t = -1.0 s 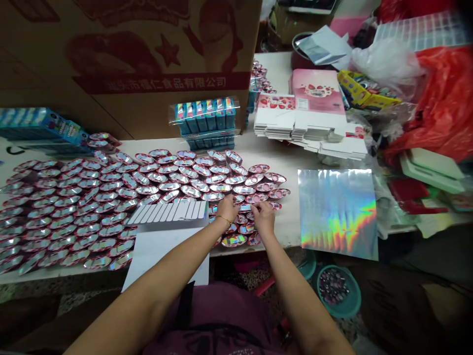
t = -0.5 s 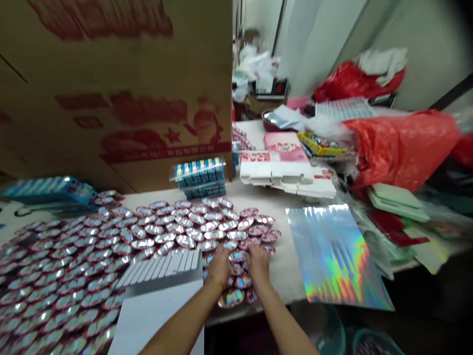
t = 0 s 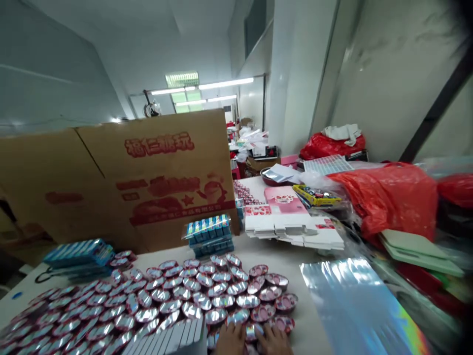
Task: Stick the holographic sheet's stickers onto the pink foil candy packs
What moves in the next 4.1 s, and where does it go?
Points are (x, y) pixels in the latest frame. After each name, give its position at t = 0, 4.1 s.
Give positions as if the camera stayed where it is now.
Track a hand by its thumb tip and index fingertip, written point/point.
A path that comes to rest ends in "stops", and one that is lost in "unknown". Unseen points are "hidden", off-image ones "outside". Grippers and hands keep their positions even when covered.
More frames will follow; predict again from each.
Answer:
left hand: (244, 342)/(250, 327) outside

